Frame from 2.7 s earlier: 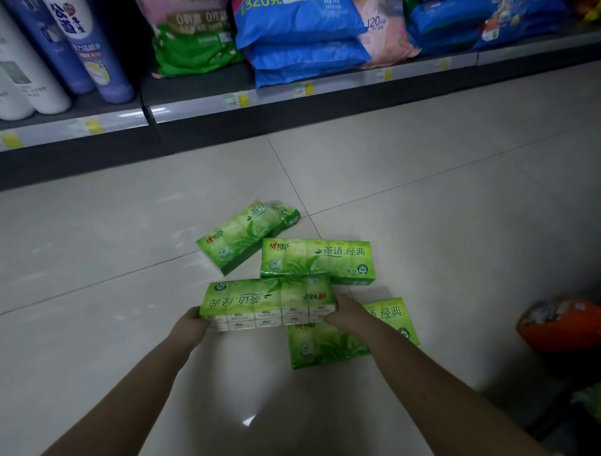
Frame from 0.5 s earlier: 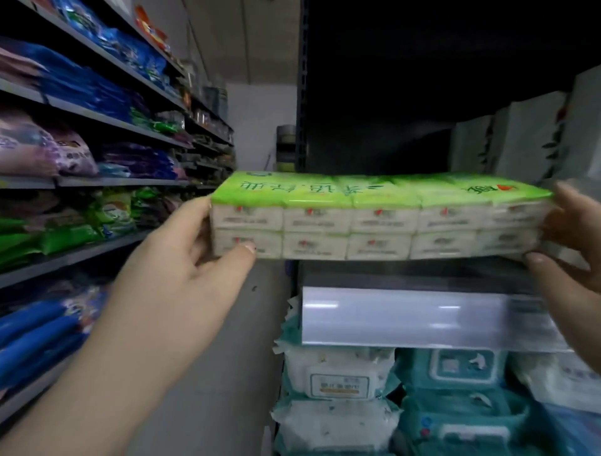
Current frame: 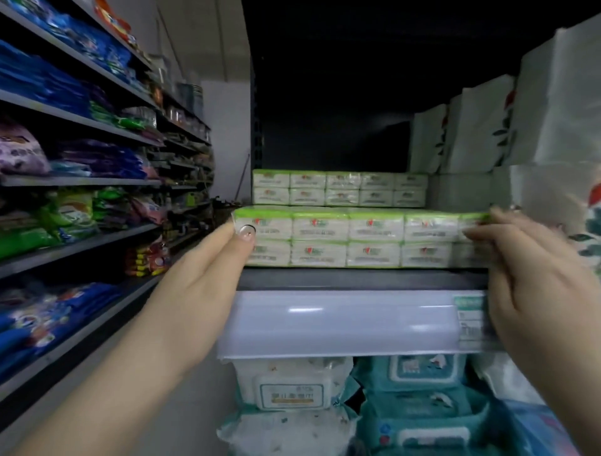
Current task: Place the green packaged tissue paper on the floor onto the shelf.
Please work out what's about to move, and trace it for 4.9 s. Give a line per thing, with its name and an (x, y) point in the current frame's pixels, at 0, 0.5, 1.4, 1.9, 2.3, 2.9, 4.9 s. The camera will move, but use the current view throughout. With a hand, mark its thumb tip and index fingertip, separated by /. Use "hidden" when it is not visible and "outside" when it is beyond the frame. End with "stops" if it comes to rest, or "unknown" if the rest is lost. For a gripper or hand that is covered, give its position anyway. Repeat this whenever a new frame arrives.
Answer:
green tissue multipack: (364, 238) (354, 232) (268, 240) stops
left hand: (229, 229)/(262, 221) (245, 220)/(250, 231) (257, 305)/(228, 223) outside outside outside unknown
right hand: (498, 254)/(471, 242) (431, 241)/(411, 235) (340, 303)/(322, 257) outside outside outside outside

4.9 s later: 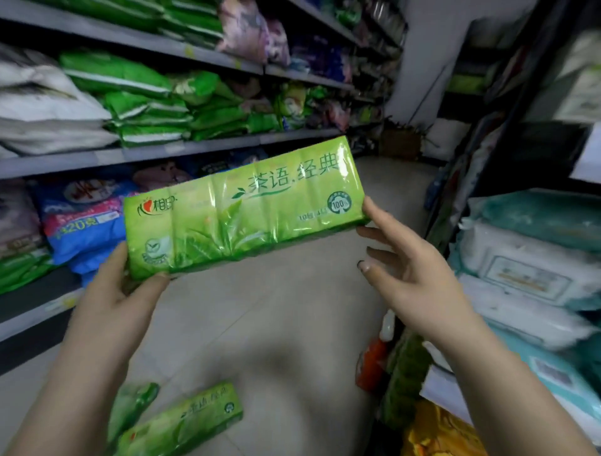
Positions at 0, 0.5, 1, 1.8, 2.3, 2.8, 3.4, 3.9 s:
green tissue multipack: (244, 209) (462, 136) outside outside outside stops
green tissue multipack: (180, 423) (180, 423) (180, 423) (180, 423) (180, 423) (180, 423) (180, 423) (181, 410)

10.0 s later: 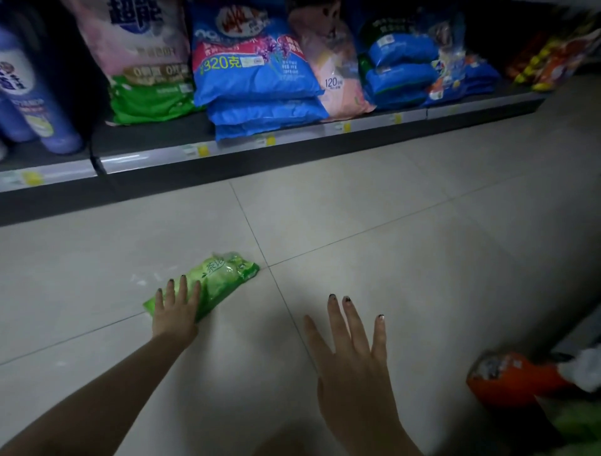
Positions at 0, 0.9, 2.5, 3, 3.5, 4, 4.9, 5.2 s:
left hand: (198, 320)/(194, 276) (211, 319)/(176, 283) unknown
right hand: (321, 386)/(306, 323) (327, 368)/(315, 307) unknown

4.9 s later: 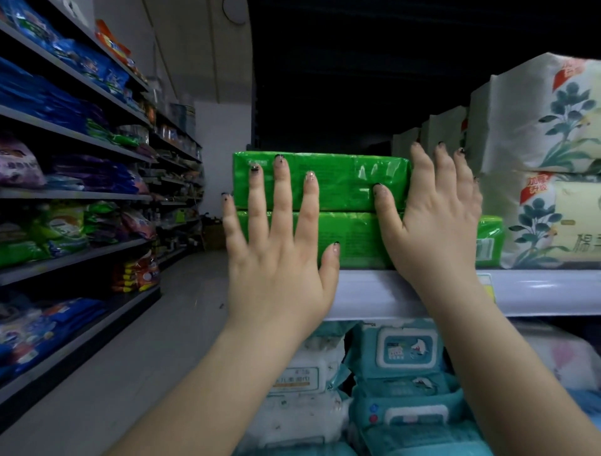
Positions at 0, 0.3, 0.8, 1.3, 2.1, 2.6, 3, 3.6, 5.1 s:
left hand: (331, 238)/(296, 169) (330, 242)/(304, 174) (331, 243)/(326, 179) (334, 241)/(334, 173) (396, 258)/(382, 192) outside outside outside outside
right hand: (383, 185)/(418, 140) (385, 185)/(423, 148) (386, 192)/(412, 159) (390, 192)/(412, 163) (434, 184)/(429, 154) outside outside outside outside

